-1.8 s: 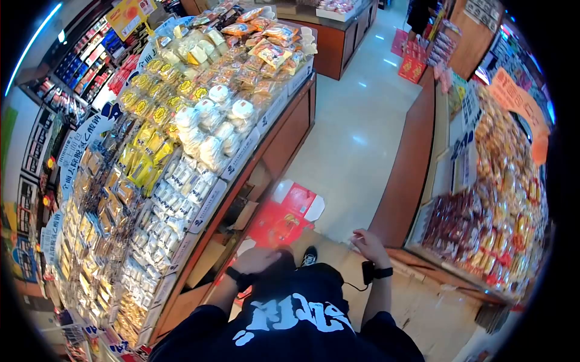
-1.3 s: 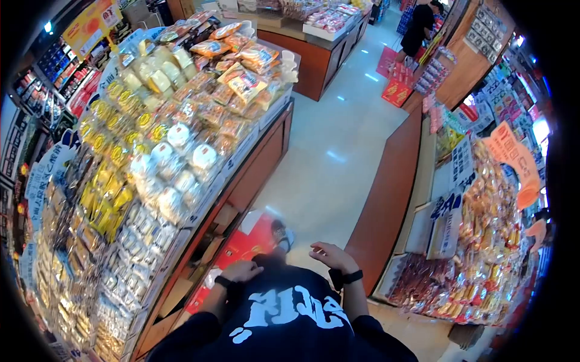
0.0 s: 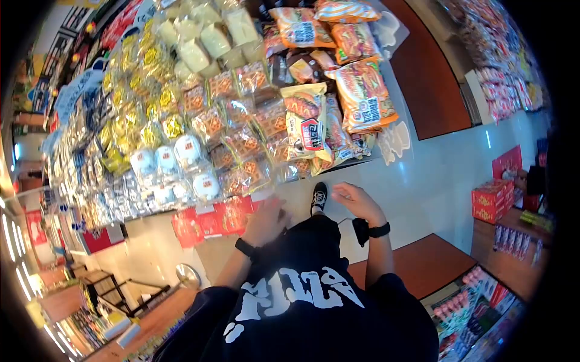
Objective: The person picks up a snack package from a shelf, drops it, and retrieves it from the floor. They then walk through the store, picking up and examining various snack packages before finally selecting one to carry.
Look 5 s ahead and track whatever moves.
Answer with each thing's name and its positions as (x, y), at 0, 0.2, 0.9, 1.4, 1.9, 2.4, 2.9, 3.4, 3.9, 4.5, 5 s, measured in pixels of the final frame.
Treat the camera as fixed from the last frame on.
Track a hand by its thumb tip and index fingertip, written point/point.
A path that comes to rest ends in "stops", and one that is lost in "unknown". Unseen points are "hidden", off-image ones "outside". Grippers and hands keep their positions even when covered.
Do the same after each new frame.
left hand: (289, 215)/(283, 200) (270, 205)/(260, 192) (257, 195)/(253, 186) (236, 201)/(238, 198) (235, 214)/(241, 206) (207, 232)/(213, 230) (197, 242)/(201, 240) (166, 256)/(171, 253) (160, 264)/(166, 261) (136, 245)/(141, 243) (134, 249)/(138, 247)
right hand: (334, 195)/(335, 190) (304, 202)/(304, 194) (264, 207)/(262, 183) (258, 204)/(262, 199) (247, 206)/(251, 199) (206, 232)/(215, 234) (183, 234)/(191, 233) (198, 242)/(211, 234) (173, 250)/(174, 246) (154, 237)/(157, 231) (150, 239)/(155, 232)

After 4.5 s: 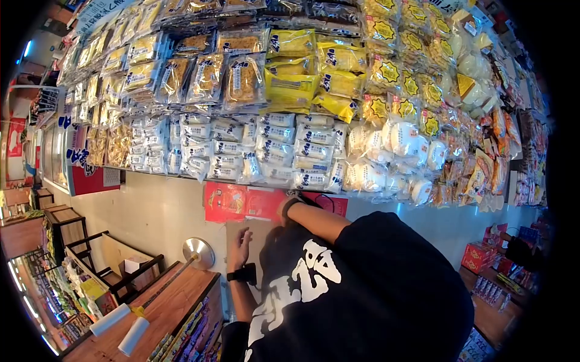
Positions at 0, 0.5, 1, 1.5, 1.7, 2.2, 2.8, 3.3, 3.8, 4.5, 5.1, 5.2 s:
left hand: (248, 232)/(248, 228) (230, 235)/(230, 231) (202, 239)/(204, 235) (199, 244)/(203, 240) (197, 246)/(200, 243) (198, 253)/(200, 248) (193, 258)/(196, 255) (196, 264)/(199, 261) stops
right hand: (284, 224)/(282, 214) (269, 225)/(272, 214) (260, 233)/(269, 221) (274, 228)/(276, 233) (269, 235)/(269, 231) (255, 228)/(257, 232) (259, 237)/(258, 230) (265, 247)/(260, 236) (269, 245)/(263, 236) (268, 243)/(261, 234) stops

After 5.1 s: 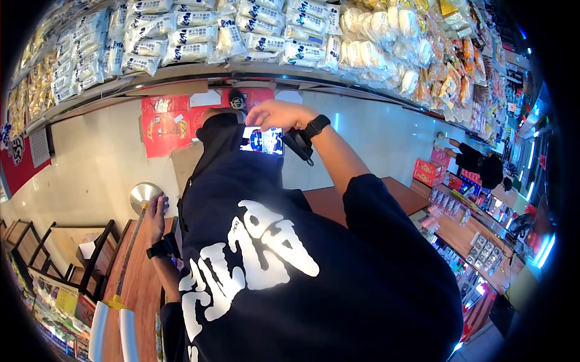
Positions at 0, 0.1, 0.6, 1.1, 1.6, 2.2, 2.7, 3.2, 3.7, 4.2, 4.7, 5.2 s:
left hand: (160, 197)/(163, 194) (159, 197)/(162, 194) (159, 196)/(161, 193) (158, 197)/(161, 193) (146, 198)/(149, 193) (120, 162)/(124, 158) (87, 111)/(90, 111) (101, 61)/(107, 62) unknown
right hand: (263, 133)/(248, 124) (264, 133)/(249, 126) (262, 134)/(247, 127) (259, 134)/(245, 125) (234, 143)/(229, 128) (190, 118)/(180, 110) (144, 81)/(151, 71) (139, 50)/(149, 45) outside unknown

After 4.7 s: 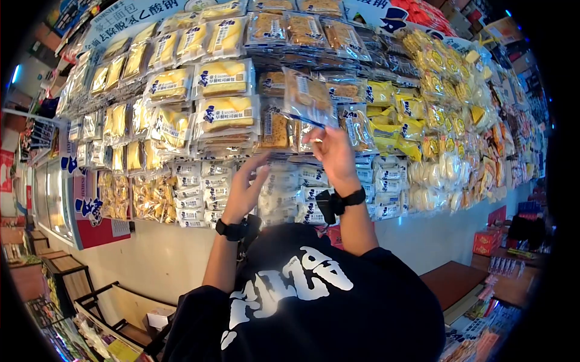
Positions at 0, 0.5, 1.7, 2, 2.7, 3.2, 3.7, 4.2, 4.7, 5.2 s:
clear packet of brown toast bread: (307, 98) (268, 199) (244, 258) (248, 248) (244, 255) (177, 271) (133, 295) (117, 281) (82, 268) (71, 240)
left hand: (269, 169)/(268, 154) (254, 201)/(252, 185) (249, 278)/(248, 257) (257, 270)/(255, 261) (249, 272)/(246, 264) (171, 289)/(175, 282) (130, 313)/(139, 315) (115, 293)/(122, 296) (78, 274)/(83, 277) (66, 249)/(69, 248)
right hand: (328, 128)/(312, 132) (297, 229)/(296, 233) (269, 280)/(264, 265) (270, 259)/(273, 241) (264, 268)/(274, 255) (170, 279)/(173, 269) (119, 302)/(121, 297) (102, 285)/(105, 280) (74, 265)/(74, 260) (64, 239)/(65, 236)

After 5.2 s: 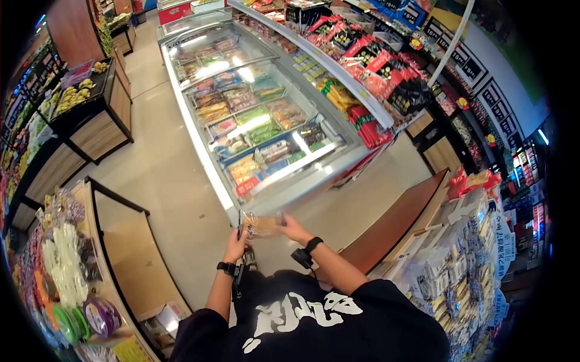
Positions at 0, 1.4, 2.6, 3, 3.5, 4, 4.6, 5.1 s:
clear packet of brown toast bread: (456, 353) (456, 353) (456, 353) (456, 353) (456, 353) (456, 353) (447, 359) outside
left hand: (246, 231)/(247, 231) (304, 266)/(306, 258) (362, 320)/(358, 320) (367, 328)/(363, 327) (377, 338)/(373, 336) outside (452, 359)/(451, 358) outside
right hand: (272, 226)/(272, 220) (338, 331)/(338, 330) outside outside outside outside outside outside

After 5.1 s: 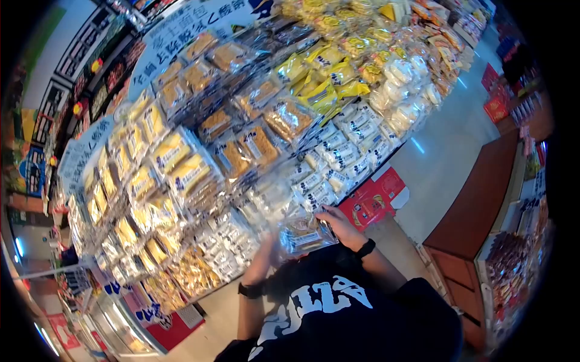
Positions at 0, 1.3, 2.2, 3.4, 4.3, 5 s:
clear packet of brown toast bread: (306, 235) (205, 339) (179, 357) outside outside (138, 351)
left hand: (267, 234)/(284, 232) outside/(206, 359) outside outside outside (134, 359)/(134, 359)
right hand: (318, 214)/(314, 210) (194, 361)/(188, 353) outside/(165, 361) outside outside (130, 352)/(130, 349)

